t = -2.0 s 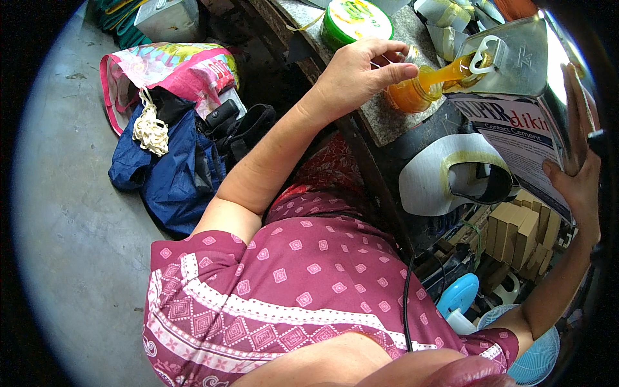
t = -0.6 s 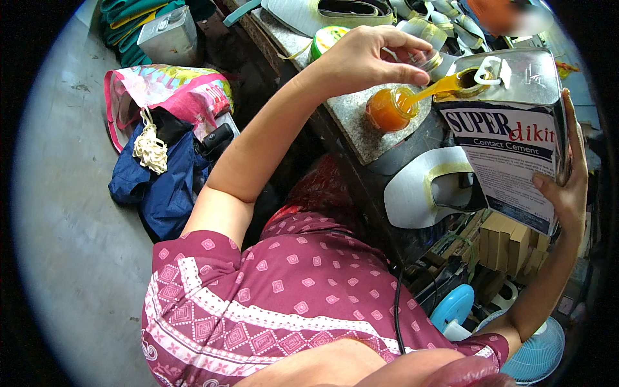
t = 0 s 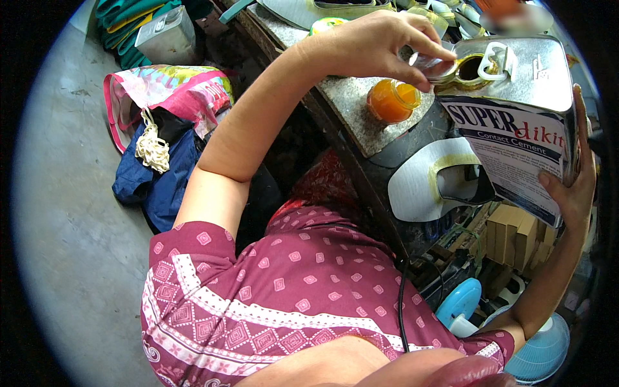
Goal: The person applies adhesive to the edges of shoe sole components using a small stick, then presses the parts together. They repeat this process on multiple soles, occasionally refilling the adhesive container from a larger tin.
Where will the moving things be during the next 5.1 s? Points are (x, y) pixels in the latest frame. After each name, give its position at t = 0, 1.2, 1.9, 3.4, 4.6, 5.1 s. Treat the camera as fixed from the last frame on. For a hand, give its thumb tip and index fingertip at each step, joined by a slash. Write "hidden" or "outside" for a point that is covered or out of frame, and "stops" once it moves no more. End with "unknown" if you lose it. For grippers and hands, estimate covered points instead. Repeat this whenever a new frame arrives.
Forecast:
metal contact cement tin: (509, 124) (551, 140) (486, 60) (493, 84) outside outside
small round tin cap: (432, 66) (374, 65) outside (461, 10) hidden hidden
left hand: (427, 93)/(453, 65) (378, 85)/(372, 55) (400, 5)/outside (443, 56)/(470, 7) unknown

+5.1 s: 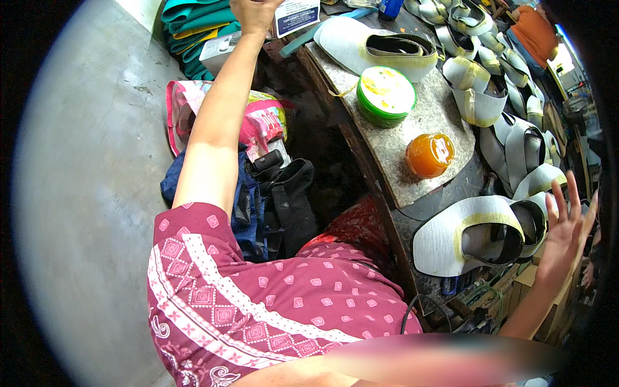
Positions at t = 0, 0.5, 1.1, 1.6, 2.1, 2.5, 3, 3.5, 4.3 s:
metal contact cement tin: (296, 15) (330, 16) hidden hidden hidden hidden (340, 17) stops
round green tub with printed lid: (386, 95) (386, 95) (386, 95) (404, 99) (427, 105) (433, 106) stops
glass jar of amber adhesive: (429, 155) (429, 155) (429, 155) (429, 155) (429, 155) (429, 155) (446, 152) (456, 150) (462, 152)
left hand: outside (315, 8)/outside (348, 28)/outside (400, 120)/(390, 78) (411, 120)/(420, 83) (424, 111)/(413, 69) (434, 174)/(439, 113) (448, 175)/(444, 113) (433, 168)/(437, 146)
right hand: (582, 215)/(589, 184) (549, 297)/(568, 275) (468, 257)/(495, 222) (435, 245)/(469, 213) (439, 245)/(474, 217) (444, 240)/(477, 213) (442, 242)/(467, 218) (461, 235)/(485, 208) (487, 146)/(474, 127)

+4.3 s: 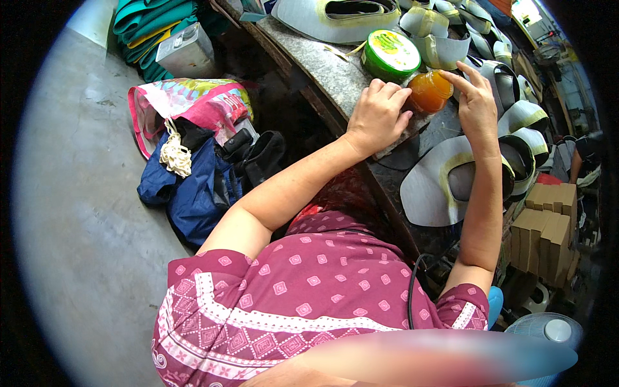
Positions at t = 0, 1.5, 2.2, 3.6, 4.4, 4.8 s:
gray and black shoe upper: (334, 17) (357, 19) (331, 11) (305, 75) (371, 129) (395, 122)
left hand: (409, 115)/(408, 93) (360, 29)/(353, 6) (371, 17)/(365, 4) (273, 61)/(276, 53) (361, 108)/(365, 90) (363, 100)/(369, 85)
right hand: (463, 86)/(444, 68) (486, 102)/(468, 87) (442, 109)/(491, 58) (455, 110)/(496, 72) (464, 112)/(511, 78) (420, 139)/(463, 70)

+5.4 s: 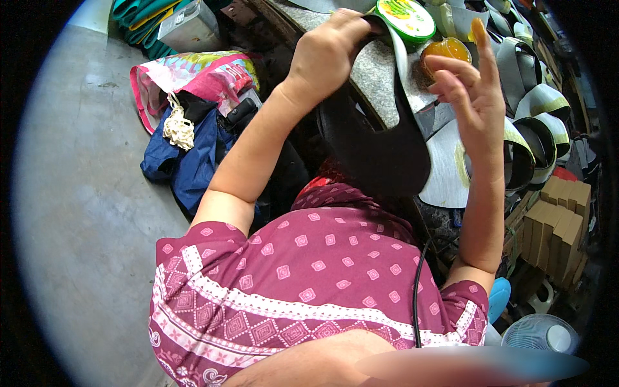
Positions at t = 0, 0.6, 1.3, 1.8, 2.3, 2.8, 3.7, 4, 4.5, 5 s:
gray and black shoe upper: (377, 131) (319, 68) (333, 91) (336, 79) (337, 83) (350, 83) (337, 85) (351, 87) (395, 141) (402, 140)
left hand: (356, 38)/(369, 30) (380, 76)/(396, 47) (400, 79)/(413, 56) (396, 70)/(411, 47) (398, 71)/(412, 47) (404, 60)/(412, 37) (409, 52)/(417, 32) (398, 39)/(411, 19) (410, 63)/(431, 63) (368, 88)/(362, 81)
right hand: (442, 73)/(470, 29) (429, 105)/(417, 73) (432, 115)/(423, 81) (438, 130)/(419, 100) (444, 106)/(434, 73) (420, 131)/(393, 101) (434, 110)/(427, 75) (417, 130)/(399, 95) (450, 90)/(496, 36) (467, 93)/(483, 56)

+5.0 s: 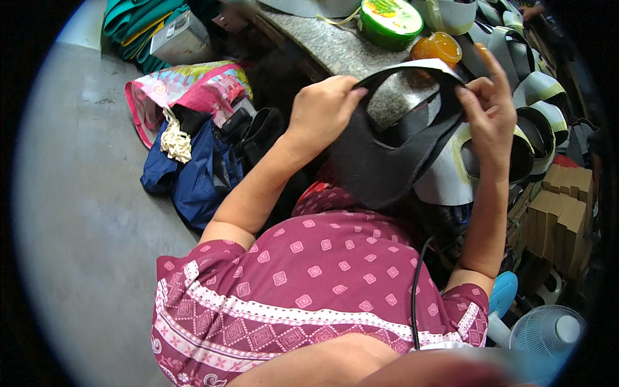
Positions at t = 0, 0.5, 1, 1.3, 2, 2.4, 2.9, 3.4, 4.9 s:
gray and black shoe upper: (397, 140) (350, 115) (359, 113) (363, 111) (364, 118) (366, 113) (373, 124) (380, 132) (381, 116)
left hand: (360, 90)/(353, 84) (336, 62)/(326, 60) (347, 61)/(336, 56) (350, 68)/(337, 58) (366, 64)/(371, 70) (366, 59)/(376, 65) (378, 58)/(389, 63) (397, 62)/(407, 68) (376, 55)/(395, 51)
right hand: (460, 88)/(475, 49) (473, 57)/(451, 41) (489, 71)/(469, 50) (493, 75)/(472, 51) (435, 109)/(388, 82) (384, 156)/(382, 92) (409, 157)/(407, 79) (408, 142)/(410, 76) (417, 153)/(402, 73)

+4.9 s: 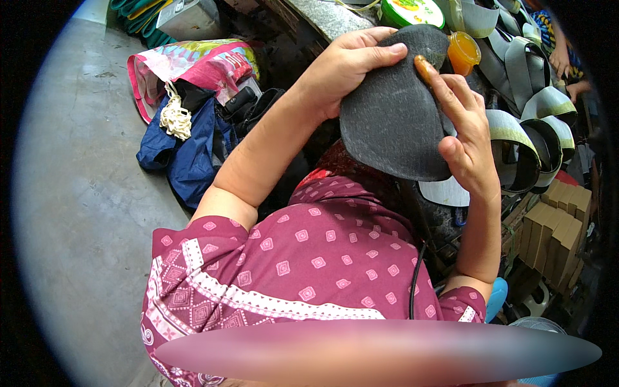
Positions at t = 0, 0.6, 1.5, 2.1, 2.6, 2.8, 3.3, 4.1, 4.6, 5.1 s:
gray and black shoe upper: (397, 108) (390, 96) (399, 56) (403, 61) (394, 44) (404, 53) (455, 60) (379, 82) (385, 90) (392, 112)
left hand: (399, 46)/(418, 45) (397, 38)/(417, 36) (396, 53)/(401, 37) (380, 36)/(390, 26) (373, 19)/(381, 9) (376, 12)/(385, 2) (400, 99)/(393, 61) (329, 47)/(343, 27) (347, 50)/(364, 34) (383, 66)/(401, 46)
right hand: (433, 153)/(424, 68) (454, 155)/(414, 94) (407, 117)/(421, 53) (417, 125)/(426, 54) (394, 130)/(400, 61) (484, 79)/(489, 33) (516, 64)/(527, 46) (503, 63)/(487, 41) (509, 74)/(508, 48) (453, 121)/(419, 54)

